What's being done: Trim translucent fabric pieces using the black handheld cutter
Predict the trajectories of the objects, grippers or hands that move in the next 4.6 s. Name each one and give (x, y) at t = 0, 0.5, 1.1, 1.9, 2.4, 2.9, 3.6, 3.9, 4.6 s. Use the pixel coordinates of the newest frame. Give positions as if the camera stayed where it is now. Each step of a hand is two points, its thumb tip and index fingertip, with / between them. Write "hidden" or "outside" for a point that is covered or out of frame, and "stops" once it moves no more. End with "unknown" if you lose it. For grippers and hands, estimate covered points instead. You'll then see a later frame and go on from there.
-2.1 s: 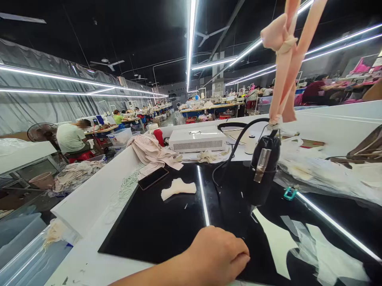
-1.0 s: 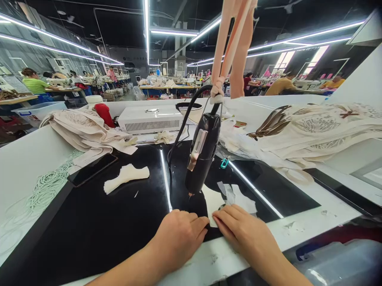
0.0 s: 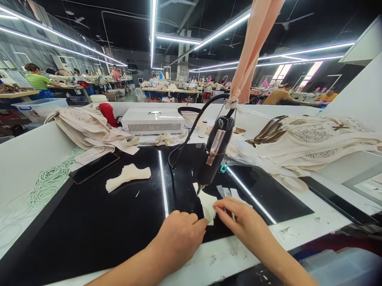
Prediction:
translucent fabric piece: (208, 207) (208, 216) (209, 208) (234, 174) (198, 229) (158, 228) (141, 229) (146, 221) (146, 222)
left hand: (200, 229)/(203, 225) (201, 229)/(205, 217) (198, 228)/(202, 226) (199, 225)/(205, 216) (198, 213)/(194, 216) (155, 213)/(149, 218) (141, 212)/(137, 215) (143, 201)/(147, 198) (144, 204)/(148, 203)
right hand: (217, 207)/(215, 216) (213, 214)/(211, 225) (214, 201)/(216, 212) (265, 157)/(250, 166) (209, 204)/(201, 214) (176, 217)/(176, 224) (164, 231)/(161, 241) (176, 233)/(168, 227) (227, 204)/(225, 203)

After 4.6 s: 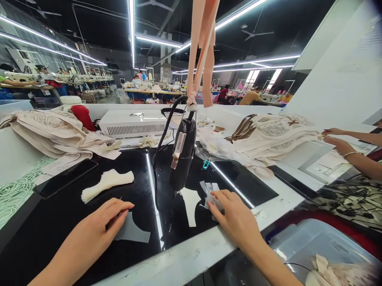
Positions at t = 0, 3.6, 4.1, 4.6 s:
translucent fabric piece: (130, 230) (127, 242) (127, 242) hidden
translucent fabric piece: (211, 195) (131, 229) (141, 227) (131, 243)
left hand: (127, 211)/(132, 209) (116, 224)/(111, 234) (116, 230)/(111, 236) (133, 238)/(130, 245)

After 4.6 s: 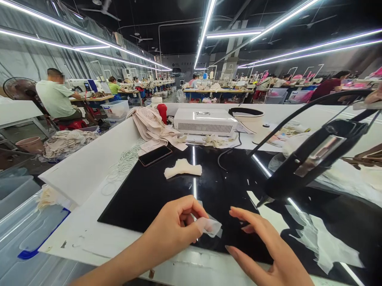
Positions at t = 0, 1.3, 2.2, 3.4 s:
translucent fabric piece: (208, 226) (204, 227) (198, 215) (199, 215)
left hand: (211, 223)/(205, 227) (214, 214)/(205, 224) (190, 208)/(187, 214) (194, 207)/(195, 215)

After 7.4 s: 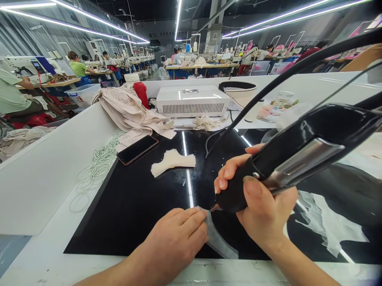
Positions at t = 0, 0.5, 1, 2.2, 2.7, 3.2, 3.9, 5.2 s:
black handheld cutter: (294, 157) (279, 154) (271, 152) outside (367, 205) (380, 206) (375, 201) (305, 180)
translucent fabric piece: (216, 237) (216, 237) (217, 238) (210, 223) (193, 214) (194, 216) (193, 216) (199, 216)
translucent fabric piece: (215, 234) (216, 235) (216, 235) (210, 222) (193, 213) (194, 215) (193, 214) (199, 214)
left hand: (211, 232)/(206, 230) (210, 231)/(208, 226) (207, 229)/(208, 226) (201, 222)/(207, 219) (222, 235)/(220, 231) (223, 233)/(222, 235) (219, 235)/(220, 236) (177, 232)/(178, 224)
right hand: (242, 173)/(249, 154) (240, 171)/(243, 150) (231, 167)/(238, 150) (324, 229)/(307, 178) (305, 229)/(298, 184) (315, 224)/(304, 181) (291, 213)/(294, 182) (261, 186)/(272, 160)

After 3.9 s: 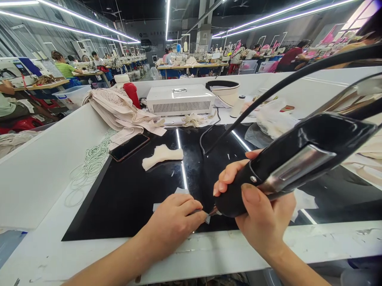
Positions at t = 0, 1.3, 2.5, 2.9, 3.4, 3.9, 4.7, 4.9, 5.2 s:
black handheld cutter: (289, 164) (249, 155) (198, 161) (198, 161) (235, 142) (221, 145) (218, 156) (218, 156) (210, 167)
translucent fabric piece: (181, 203) (187, 203) (174, 212) (174, 212) (190, 204) (191, 207) (189, 212) (188, 213) (184, 217)
translucent fabric piece: (181, 202) (187, 201) (174, 211) (174, 211) (190, 203) (191, 206) (189, 211) (188, 212) (184, 216)
left hand: (204, 216)/(205, 218) (168, 219)/(169, 211) (157, 212)/(170, 205) (159, 213)/(172, 213) (178, 213)/(184, 204) (183, 234)/(190, 199) (184, 238)/(192, 197) (183, 238)/(193, 197) (183, 236)/(193, 201)
right hand: (240, 180)/(249, 160) (220, 162)/(233, 144) (168, 179)/(182, 154) (165, 183)/(182, 156) (195, 156)/(218, 144) (189, 159)/(208, 142) (188, 172)/(203, 152) (188, 173)/(202, 154) (181, 185)/(193, 160)

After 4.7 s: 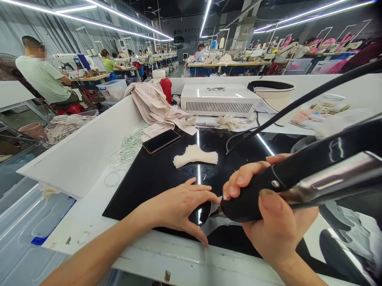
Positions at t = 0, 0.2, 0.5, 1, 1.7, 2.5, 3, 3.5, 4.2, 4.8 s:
black handheld cutter: (307, 172) (311, 173) (304, 186) (354, 163) (341, 145) (298, 145) (295, 146) (297, 147) (321, 164) (314, 170)
translucent fabric piece: (217, 221) (216, 222) (211, 224) (219, 208) (211, 201) (207, 200) stops
translucent fabric piece: (217, 220) (216, 221) (211, 223) (219, 207) (211, 199) (207, 199) stops
left hand: (209, 246)/(223, 206) (208, 246)/(224, 206) (208, 244)/(223, 210) (203, 225)/(202, 217) (219, 213)/(220, 190) (213, 229)/(215, 192) (213, 229)/(218, 193) stops
right hand: (256, 183)/(269, 162) (258, 184)/(269, 164) (252, 198)/(260, 169) (290, 172)/(303, 154) (278, 153)/(295, 149) (250, 151)/(267, 151) (248, 154)/(264, 151) (248, 154)/(263, 151) (260, 173)/(275, 160) (256, 180)/(272, 171)

